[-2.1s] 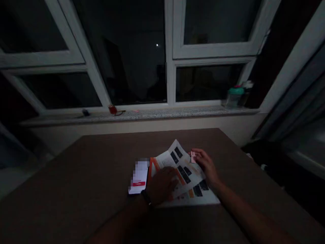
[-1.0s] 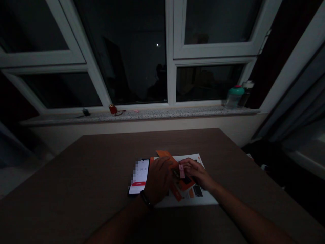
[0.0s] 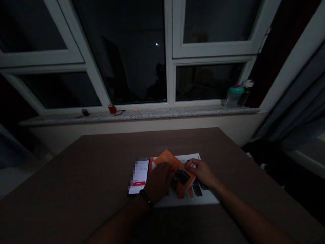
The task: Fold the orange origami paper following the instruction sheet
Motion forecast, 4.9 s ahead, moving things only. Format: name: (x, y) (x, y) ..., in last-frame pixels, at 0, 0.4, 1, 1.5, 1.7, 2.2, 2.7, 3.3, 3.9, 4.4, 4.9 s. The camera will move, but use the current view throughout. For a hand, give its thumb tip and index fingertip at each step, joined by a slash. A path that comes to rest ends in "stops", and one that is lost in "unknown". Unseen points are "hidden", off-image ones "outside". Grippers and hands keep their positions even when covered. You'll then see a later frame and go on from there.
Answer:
orange printed origami paper: (175, 174) (174, 166) (176, 177) (175, 178) (176, 177) (175, 175) (176, 177) (177, 176) (178, 184) (181, 183) (183, 179)
small pink craft tool: (193, 165) (198, 163) hidden hidden hidden hidden hidden hidden hidden (196, 169) (196, 160)
left hand: (172, 172)/(174, 168) (167, 166)/(170, 154) (169, 166)/(171, 168) (169, 167)/(171, 167) (169, 168)/(171, 168) (171, 170)/(173, 169) (174, 175)/(177, 173) (174, 175)/(178, 171) (174, 176)/(177, 175) (173, 172)/(172, 169) (171, 167)/(170, 165)
right hand: (186, 167)/(187, 170) (190, 162)/(189, 165) (188, 169)/(188, 167) (187, 168)/(188, 169) (187, 168)/(187, 169) (184, 170)/(183, 170) (180, 173)/(180, 174) (181, 173)/(177, 167) (180, 175)/(179, 172) (187, 167)/(186, 169) (188, 159)/(189, 163)

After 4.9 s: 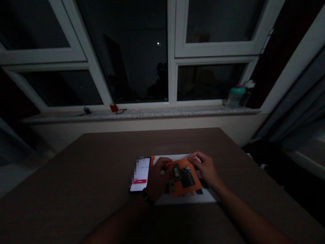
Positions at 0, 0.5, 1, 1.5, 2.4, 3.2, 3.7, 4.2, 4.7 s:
small pink craft tool: (198, 159) (195, 159) (192, 162) hidden hidden hidden hidden hidden hidden
left hand: (172, 165)/(171, 163) (174, 166)/(173, 167) (173, 170)/(172, 170) (172, 171)/(170, 173) (171, 171)/(169, 173) (171, 170)/(171, 170) (171, 173)/(173, 168) (172, 174)/(175, 166) (173, 175)/(175, 172)
right hand: (189, 158)/(190, 161) (187, 159)/(188, 164) (187, 164)/(187, 166) (186, 165)/(186, 167) (182, 169)/(183, 168) (182, 171)/(181, 169) (182, 172)/(177, 168) (182, 174)/(175, 170) (182, 175)/(173, 169)

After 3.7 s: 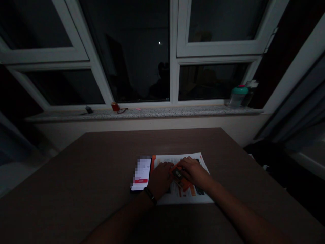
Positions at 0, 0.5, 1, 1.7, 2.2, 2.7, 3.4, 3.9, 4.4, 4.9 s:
orange printed origami paper: (182, 177) (182, 177) (183, 177) (187, 176) (186, 176) (188, 184) (189, 179) (190, 179) (187, 177) (188, 176)
small pink craft tool: hidden hidden hidden (191, 164) (192, 162) (192, 165) (195, 161) (197, 160) stops
left hand: (172, 173)/(174, 168) (173, 174)/(176, 166) (174, 175)/(176, 172) (173, 174)/(176, 171) (179, 175)/(176, 178) (180, 178)/(178, 182) (179, 173)/(177, 176) (177, 168)/(177, 171) (176, 166)/(175, 168) (174, 166)/(173, 169)
right hand: (183, 172)/(178, 168) (183, 174)/(176, 170) (183, 175)/(174, 169) (186, 165)/(185, 165) (186, 164)/(186, 163) (185, 168)/(188, 171) (187, 162)/(189, 166) (189, 160)/(191, 164) stops

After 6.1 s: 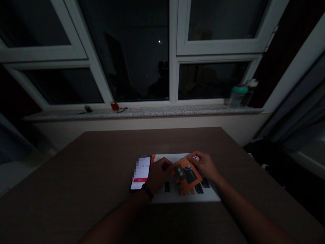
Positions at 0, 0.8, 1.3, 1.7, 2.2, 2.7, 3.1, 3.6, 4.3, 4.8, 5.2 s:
orange printed origami paper: (187, 175) (183, 178) (182, 179) (181, 178) (180, 174) (180, 174) (181, 173) (180, 174) (178, 180) stops
small pink craft tool: (196, 158) hidden hidden hidden hidden hidden hidden hidden (185, 164) (189, 164) (192, 163)
left hand: (175, 166)/(172, 168) (171, 170)/(169, 173) (171, 171)/(170, 172) (171, 169)/(169, 172) (170, 168)/(168, 171) (170, 169)/(173, 170) (177, 176)/(179, 174) (178, 180)/(183, 170) (173, 181)/(182, 177) stops
right hand: (189, 157)/(189, 160) (184, 163)/(184, 165) (184, 169)/(182, 170) (182, 175)/(182, 171) (181, 182)/(179, 171) (181, 189)/(177, 168) (185, 176)/(179, 163) (184, 172)/(180, 166) (184, 168)/(184, 162) (187, 167)/(190, 163) (190, 166)/(192, 163)

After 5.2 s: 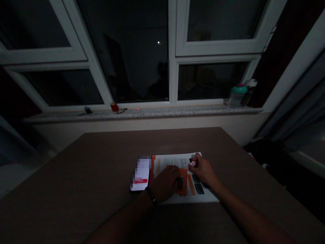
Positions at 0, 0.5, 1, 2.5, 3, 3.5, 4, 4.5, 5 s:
orange printed origami paper: (179, 182) (182, 175) (181, 175) (178, 171) stops
small pink craft tool: (192, 163) (193, 160) (185, 165) (193, 165) hidden hidden hidden hidden hidden
left hand: (176, 181)/(182, 179) (179, 182)/(184, 173) (180, 183)/(185, 170) (177, 178)/(179, 169) (179, 182)/(182, 170) (180, 183)/(183, 170) (180, 182)/(183, 172) (180, 182)/(182, 172) (181, 183)/(180, 177)
right hand: (190, 166)/(193, 163) (191, 163)/(192, 159) (185, 169)/(183, 163) (191, 166)/(188, 166) (187, 168)/(187, 168) (186, 172)/(184, 171) (185, 175)/(183, 173) (186, 174)/(180, 176) (185, 175)/(181, 177)

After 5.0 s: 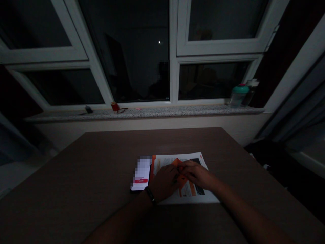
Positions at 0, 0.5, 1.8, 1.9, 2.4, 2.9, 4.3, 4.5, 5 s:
right hand: (185, 175)/(181, 177) (185, 176)/(181, 178) (186, 172)/(178, 166) (186, 172)/(178, 166) (185, 172)/(178, 166) (184, 169)/(179, 162) stops

